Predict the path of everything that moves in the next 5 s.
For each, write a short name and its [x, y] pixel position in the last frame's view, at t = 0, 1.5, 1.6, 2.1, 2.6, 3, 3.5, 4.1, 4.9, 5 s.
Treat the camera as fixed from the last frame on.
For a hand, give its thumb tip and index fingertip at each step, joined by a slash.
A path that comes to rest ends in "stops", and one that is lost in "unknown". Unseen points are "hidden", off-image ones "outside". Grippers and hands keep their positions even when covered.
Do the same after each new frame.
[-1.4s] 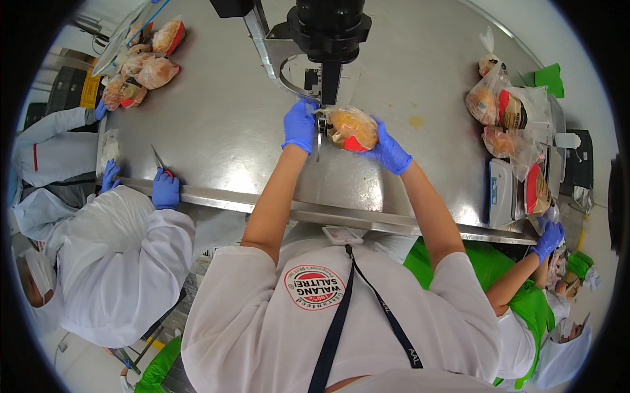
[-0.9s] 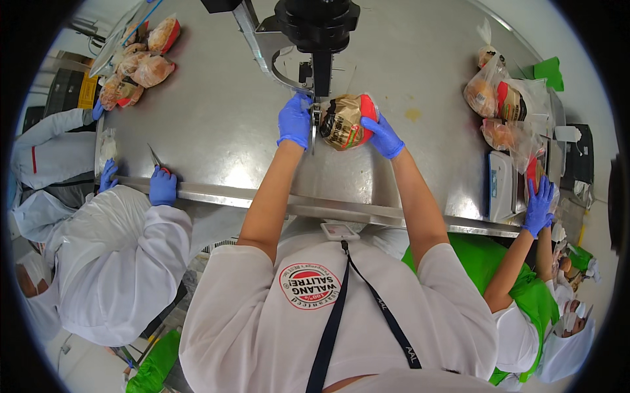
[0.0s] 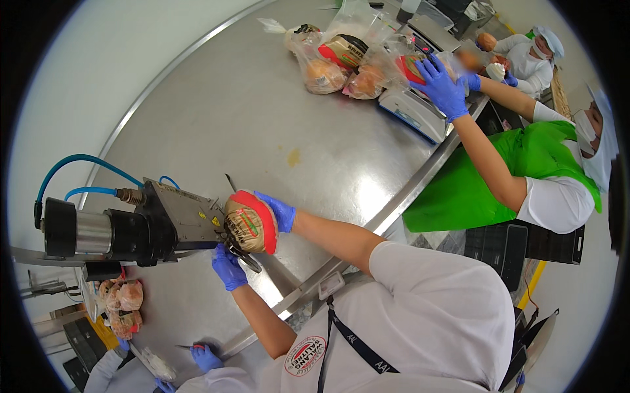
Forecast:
bagged ham with red and gold label: [250, 222] [267, 227] [270, 227] [263, 227] [259, 226] [261, 222] [274, 250] [173, 370] stops
bagged ham with red and gold label: [365, 82] [365, 82] [365, 82] [365, 82] [365, 82] [365, 82] [365, 82] [361, 83] [306, 216] [307, 215]
left hand: [219, 243]/[221, 239] [229, 244]/[225, 245] [228, 243]/[224, 243] [220, 239]/[224, 239] [219, 239]/[222, 239] [221, 240]/[220, 238] [256, 263]/[255, 258] [206, 334]/[201, 330] [306, 223]/[281, 203] [303, 223]/[278, 202]
right hand: [255, 192]/[236, 203] [228, 227]/[226, 224] [236, 239]/[234, 226] [236, 231]/[236, 221] [233, 226]/[233, 221] [234, 225]/[235, 220] [275, 239]/[263, 227] [365, 70]/[379, 69] [321, 190]/[305, 181] [331, 190]/[317, 182]

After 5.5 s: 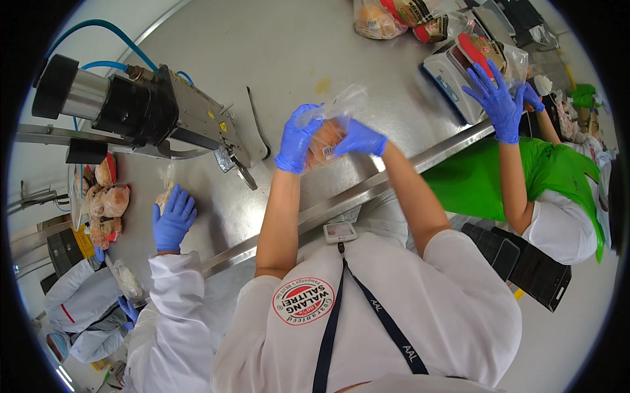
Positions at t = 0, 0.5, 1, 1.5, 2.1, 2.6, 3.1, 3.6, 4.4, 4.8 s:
bagged ham with red and gold label: [325, 140] [328, 138] [303, 142] [295, 150] [296, 150] [312, 147] [322, 113] [326, 129] [287, 147] [265, 131]
left hand: [322, 119]/[318, 108] [317, 142]/[301, 128] [280, 135]/[278, 126] [284, 145]/[280, 136] [285, 145]/[278, 136] [280, 112]/[299, 113] [265, 91]/[268, 101] [267, 102]/[265, 121] [236, 156]/[245, 157] [225, 151]/[223, 151]
right hand: [331, 138]/[326, 114] [286, 165]/[277, 152] [314, 116]/[302, 115] [292, 135]/[287, 129] [293, 134]/[289, 126] [322, 141]/[314, 121] [340, 131]/[329, 96] [334, 108]/[326, 71] [292, 120]/[270, 121] [273, 106]/[256, 113]

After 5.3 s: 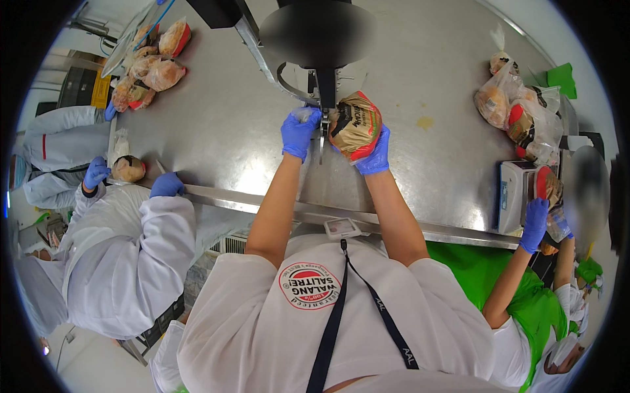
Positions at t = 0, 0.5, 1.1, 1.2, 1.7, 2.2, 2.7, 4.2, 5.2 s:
bagged ham with red and gold label: [354, 127] [374, 128] [212, 143] [213, 127] [220, 124] stops
bagged ham with red and gold label: [494, 105] [494, 105] [488, 98] [490, 102] [473, 108] [392, 150] [404, 159] [417, 162] [405, 164]
left hand: [318, 113]/[313, 112] [311, 122]/[317, 116] [190, 141]/[192, 137] [193, 139]/[190, 131] [366, 183]/[362, 156] [394, 171]/[385, 129] [395, 128]/[394, 120] [403, 145]/[408, 136] [411, 143]/[408, 141]
right hand: [376, 121]/[359, 112] [370, 124]/[355, 105] [489, 77]/[508, 80] [488, 74]/[506, 77] [459, 111]/[457, 111] [392, 150]/[400, 133] [442, 148]/[442, 136] [385, 157]/[386, 142] [419, 147]/[418, 145]

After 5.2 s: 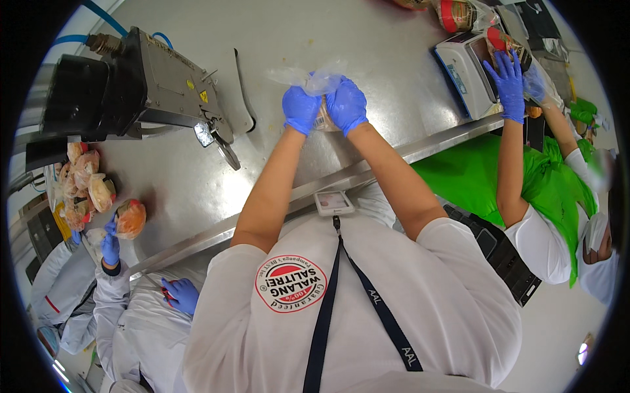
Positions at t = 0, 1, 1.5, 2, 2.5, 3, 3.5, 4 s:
bagged ham with red and gold label: [325, 108] [320, 122] [324, 92] [332, 82] [308, 110] [281, 141] [262, 101] [264, 107]
left hand: [320, 83]/[317, 83] [282, 100]/[287, 106] [266, 56]/[276, 76] [274, 49]/[286, 67] [233, 96]/[238, 116] [214, 141]/[227, 140] [208, 118]/[209, 117] [214, 120]/[215, 119]
right hand: [328, 83]/[329, 80] [338, 138]/[327, 106] [380, 104]/[349, 72] [386, 134]/[379, 66] [364, 82]/[310, 75] [301, 129]/[269, 128] [272, 90]/[249, 94] [273, 100]/[250, 101]

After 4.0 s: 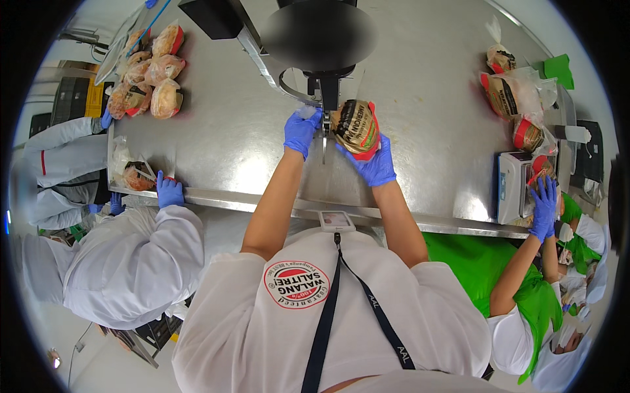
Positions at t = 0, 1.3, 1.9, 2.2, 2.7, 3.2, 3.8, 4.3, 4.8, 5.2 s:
bagged ham with red and gold label: [356, 128] [216, 121] stops
bagged ham with red and gold label: [500, 95] [493, 96] [412, 154] [419, 165] [410, 153] [406, 165] [417, 175] [391, 160] [402, 157] [390, 169]
left hand: [319, 112]/[319, 112] [221, 163]/[209, 152] [396, 164]/[392, 132] [406, 157]/[406, 142] [405, 128]/[405, 122] [375, 128]/[378, 123] [421, 155]/[418, 123] [377, 142]/[393, 145] [405, 169]/[403, 149] [402, 162]/[397, 150]
right hand: [376, 130]/[358, 118] [496, 72]/[500, 77] [454, 155]/[450, 151] [474, 165]/[474, 145] [426, 147]/[423, 128] [443, 155]/[437, 139] [425, 155]/[419, 147] [384, 175]/[401, 138] [381, 154]/[382, 142] [385, 170]/[387, 153]

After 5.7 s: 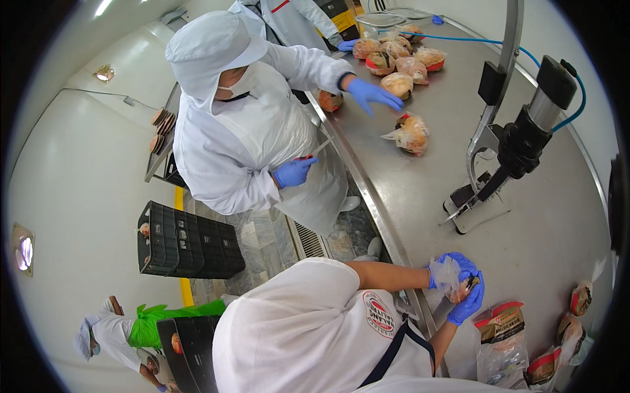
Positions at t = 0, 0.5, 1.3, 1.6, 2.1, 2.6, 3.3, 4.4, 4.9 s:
bagged ham with red and gold label: [461, 286] [457, 283] [442, 271] [448, 271] [449, 274] [451, 278] [446, 278] [450, 281] [454, 283]
left hand: [464, 288]/[473, 275] [459, 274]/[459, 273] [449, 274]/[452, 272] [452, 273]/[455, 273] [453, 275]/[456, 272] [452, 275]/[456, 270] [455, 276]/[458, 270] [461, 267]/[465, 265] [469, 280]/[469, 274]
right hand: [480, 286]/[479, 276] [471, 280]/[473, 273] [457, 263]/[458, 261] [459, 264]/[467, 259] [459, 274]/[470, 266] [462, 277]/[467, 271] [459, 277]/[466, 271] [466, 272]/[476, 264] [467, 286]/[473, 278]

